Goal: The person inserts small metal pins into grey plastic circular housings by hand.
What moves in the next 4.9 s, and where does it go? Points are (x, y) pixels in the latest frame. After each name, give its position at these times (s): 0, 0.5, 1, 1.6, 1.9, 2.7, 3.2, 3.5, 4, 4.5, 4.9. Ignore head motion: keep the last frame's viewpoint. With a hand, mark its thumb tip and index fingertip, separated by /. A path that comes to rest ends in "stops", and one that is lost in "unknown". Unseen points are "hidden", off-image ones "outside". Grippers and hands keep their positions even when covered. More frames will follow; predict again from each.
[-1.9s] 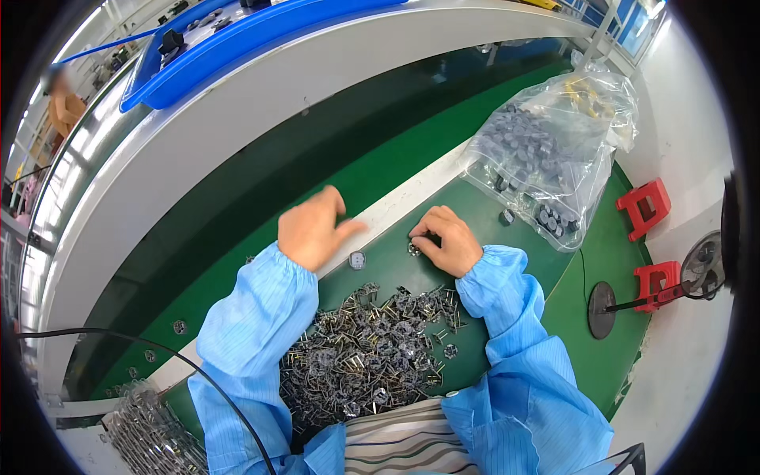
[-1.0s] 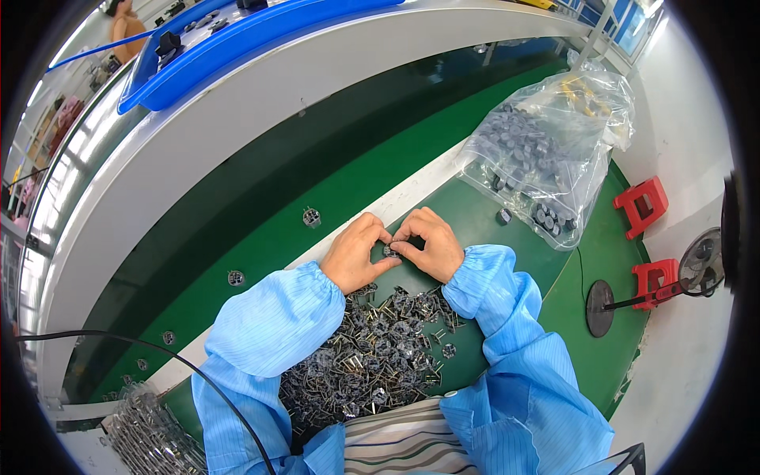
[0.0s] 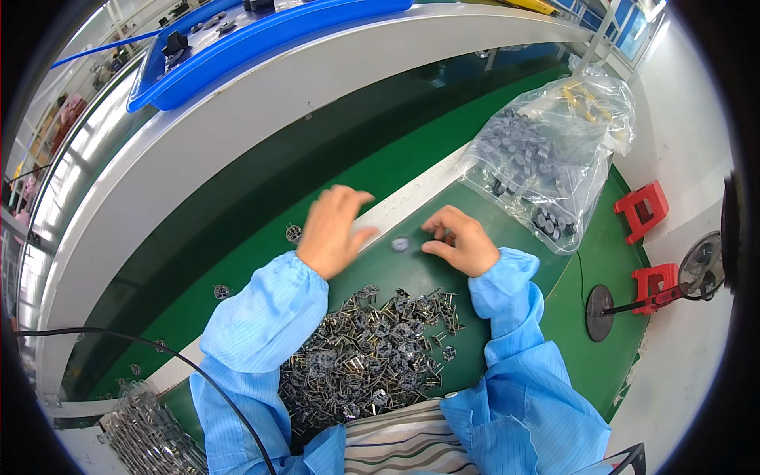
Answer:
grey circular housing: (297, 260) (208, 300) stops
grey circular housing: (400, 245) (384, 249) (367, 254) (390, 252) (394, 254) (393, 245) (326, 247) (281, 249) stops
metal pin insert: hidden (424, 276) (424, 228) (415, 245) (410, 250) hidden hidden hidden hidden hidden hidden
left hand: (372, 232)/(372, 197) (366, 267)/(368, 239) (369, 271)/(369, 256) (394, 269)/(390, 244) (395, 270)/(383, 247) (393, 260)/(382, 241) (379, 223)/(378, 198) (399, 235)/(402, 221) (390, 239)/(392, 234) stops
right hand: (427, 250)/(429, 232) (432, 280)/(423, 271) (426, 226)/(422, 220) (420, 242)/(419, 234) (414, 249)/(413, 240) (405, 242)/(409, 234) (540, 145)/(551, 132) (561, 112)/(566, 106) (520, 152)/(521, 151) (505, 162)/(508, 154) (496, 166)/(496, 157)

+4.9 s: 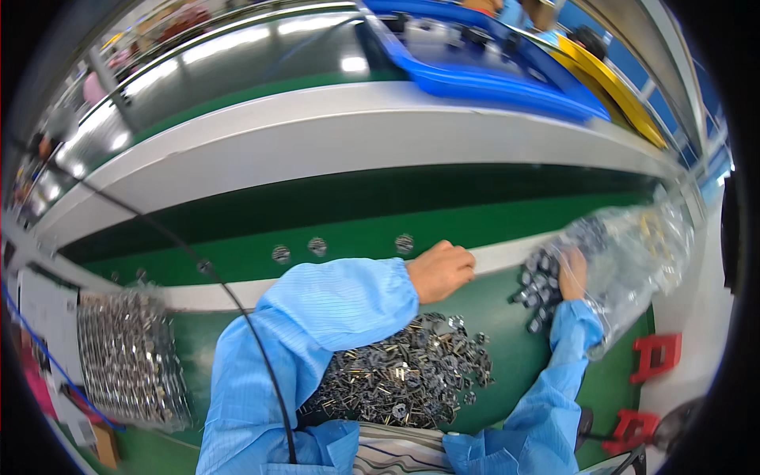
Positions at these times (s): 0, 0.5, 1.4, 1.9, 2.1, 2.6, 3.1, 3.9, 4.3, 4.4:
grey circular housing: hidden hidden (518, 288) (508, 286) (502, 292) (511, 300) (512, 299) (457, 233) (476, 247) (476, 247)
grey circular housing: hidden hidden (480, 276) (474, 280) (465, 277) (451, 288) (449, 290) (431, 289) (439, 295) (450, 289)
bunch of grey housings: (538, 285) (527, 288) (552, 296) stops
left hand: (463, 281)/(468, 279) (454, 280)/(463, 276) (456, 290)/(475, 271) (452, 295)/(468, 278) (449, 296)/(465, 279) (455, 308)/(461, 289) (455, 309)/(460, 289) (425, 237)/(425, 212) (433, 310)/(445, 298) (447, 302)/(459, 290)
right hand: (561, 256)/(563, 249) (544, 256)/(549, 246) (467, 297)/(475, 290) (468, 305)/(471, 302) (476, 301)/(484, 298) (469, 297)/(476, 296) (466, 298)/(475, 297) (450, 325)/(451, 319) (454, 341)/(445, 328) (454, 343)/(445, 330)

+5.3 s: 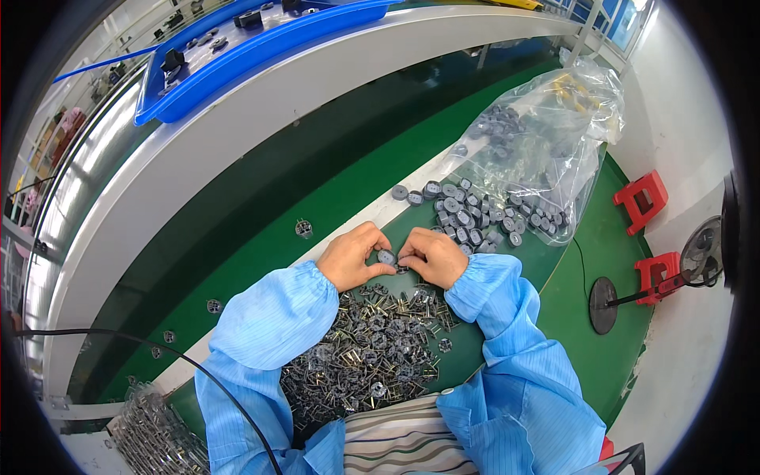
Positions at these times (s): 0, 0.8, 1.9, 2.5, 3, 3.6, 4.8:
grey circular housing: (386, 258) (381, 258) (257, 264) stops
metal pin insert: (401, 267) (386, 257) hidden hidden hidden hidden hidden
grey circular housing: (414, 197) (414, 197) (375, 239) (393, 260) (390, 262) (350, 215) (296, 228)
metal pin insert: hidden hidden (415, 289) (404, 256) (394, 263) hidden hidden
grey circular housing: (399, 192) (399, 192) (361, 237) (375, 260) (374, 262) (366, 268) (379, 252)
left hand: (387, 271)/(386, 249) (390, 272)/(379, 251) (380, 251)/(379, 227) (393, 275)/(386, 253) (393, 276)/(384, 256) (359, 225)/(351, 211) (380, 262)/(388, 242)
right hand: (401, 265)/(400, 254) (391, 257)/(396, 250) (421, 294)/(414, 284) (406, 250)/(410, 244) (397, 259)/(403, 253) (389, 265)/(395, 253) (407, 265)/(409, 260)

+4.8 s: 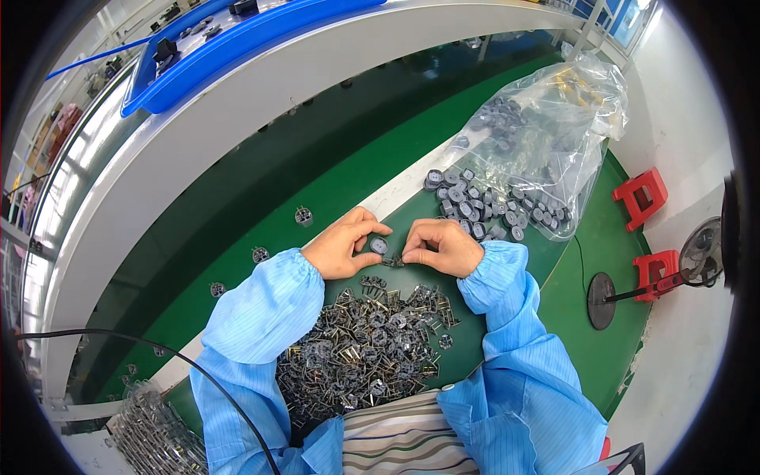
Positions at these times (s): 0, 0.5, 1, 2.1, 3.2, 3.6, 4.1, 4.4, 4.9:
grey circular housing: (379, 246) (378, 241) (371, 241) (384, 251) (343, 208) (309, 211) stops
metal pin insert: (393, 261) (396, 246) (388, 244) (418, 251) hidden hidden hidden hidden hidden
grey circular housing: hidden hidden hidden hidden (437, 225) (395, 247) (370, 250) (355, 252) (375, 247)
metal pin insert: hidden hidden hidden hidden hidden hidden (420, 289) (416, 296) (393, 267)
grey circular housing: hidden hidden hidden hidden hidden (407, 217) (414, 180) stops
left hand: (380, 257)/(388, 236) (386, 256)/(375, 231) (384, 251)/(383, 235) (387, 267)/(380, 242) (355, 222)/(344, 210) (392, 262)/(387, 227) (375, 248)/(375, 230) (350, 264)/(377, 248) (385, 260)/(387, 236)
right hand: (407, 259)/(409, 254) (407, 248)/(412, 241) (410, 252)/(405, 241) (416, 247)/(420, 240) (444, 230)/(443, 217) (413, 248)/(408, 234) (426, 295)/(419, 283) (422, 307)/(415, 298) (403, 263)/(401, 259)

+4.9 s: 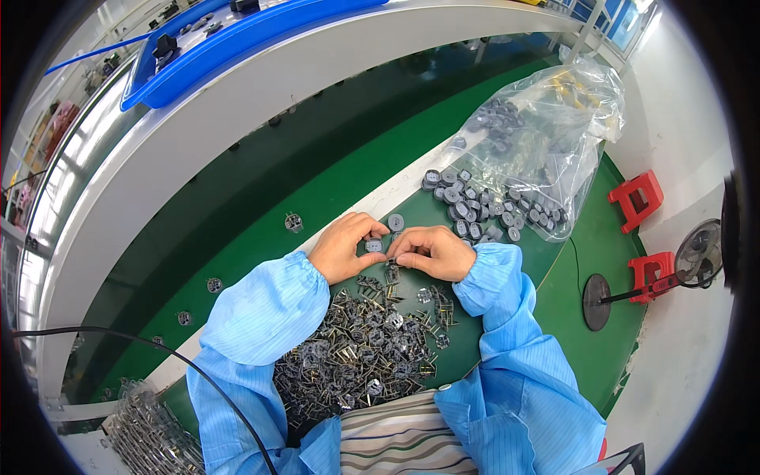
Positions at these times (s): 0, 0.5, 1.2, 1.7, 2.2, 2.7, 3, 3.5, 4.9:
grey circular housing: (373, 246) (373, 247) (371, 235) (380, 241) (378, 243) (324, 198) (248, 256) stops
metal pin insert: (391, 266) (403, 246) (400, 243) (394, 241) hidden hidden hidden hidden hidden
grey circular housing: (420, 194) (420, 194) (420, 194) (420, 194) (420, 194) (409, 212) (401, 223) (386, 244) (380, 245)
grey circular housing: (395, 222) (395, 222) (395, 222) (395, 222) (395, 222) (394, 192) (380, 233) (369, 241) (364, 247)
metal pin insert: hidden hidden hidden hidden hidden hidden (383, 279) (408, 238) (386, 244)
left hand: (382, 260)/(384, 235) (376, 258)/(385, 238) (379, 249)/(378, 223) (380, 253)/(379, 228) (383, 256)/(378, 235) (333, 205)/(320, 184) (376, 244)/(384, 226) (384, 253)/(382, 232) (387, 258)/(381, 239)
right hand: (400, 263)/(398, 259) (413, 245)/(421, 244) (400, 237)/(400, 230) (401, 236)/(404, 229) (387, 239)/(392, 235) (408, 216)/(408, 203) (390, 280)/(382, 272) (408, 235)/(410, 227) (390, 244)/(396, 237)

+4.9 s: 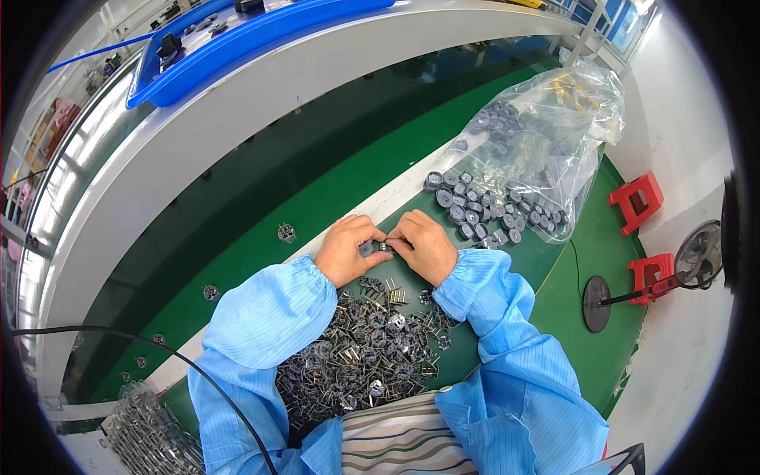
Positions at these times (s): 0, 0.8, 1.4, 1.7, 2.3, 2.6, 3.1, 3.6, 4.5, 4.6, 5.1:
grey circular housing: (382, 246) (328, 205) (310, 218) stops
grey circular housing: (366, 248) (358, 255) (371, 250) (379, 248) (382, 251) (381, 251) (376, 242) (353, 237) (298, 223) stops
metal pin insert: hidden (392, 296) (399, 245) (403, 247) (398, 242) (388, 251) hidden hidden hidden hidden hidden
grey circular housing: hidden hidden hidden hidden hidden hidden hidden (411, 202) (378, 246) stops
left hand: (388, 259)/(382, 240) (332, 212)/(325, 194) (384, 251)/(389, 242) (386, 260)/(387, 241) (389, 274)/(380, 243) (391, 269)/(378, 244) (387, 260)/(374, 239) (359, 217)/(349, 188) (386, 260)/(381, 241) (384, 257)/(381, 238) (380, 255)/(375, 239)
right hand: (392, 246)/(397, 238) (397, 297)/(393, 287) (403, 252)/(410, 246) (404, 243)/(410, 235) (401, 240)/(407, 235) (389, 249)/(398, 244) (395, 232)/(397, 215) (424, 213)/(416, 199) (394, 256)/(392, 245) (396, 256)/(395, 242) (398, 233)/(404, 231)

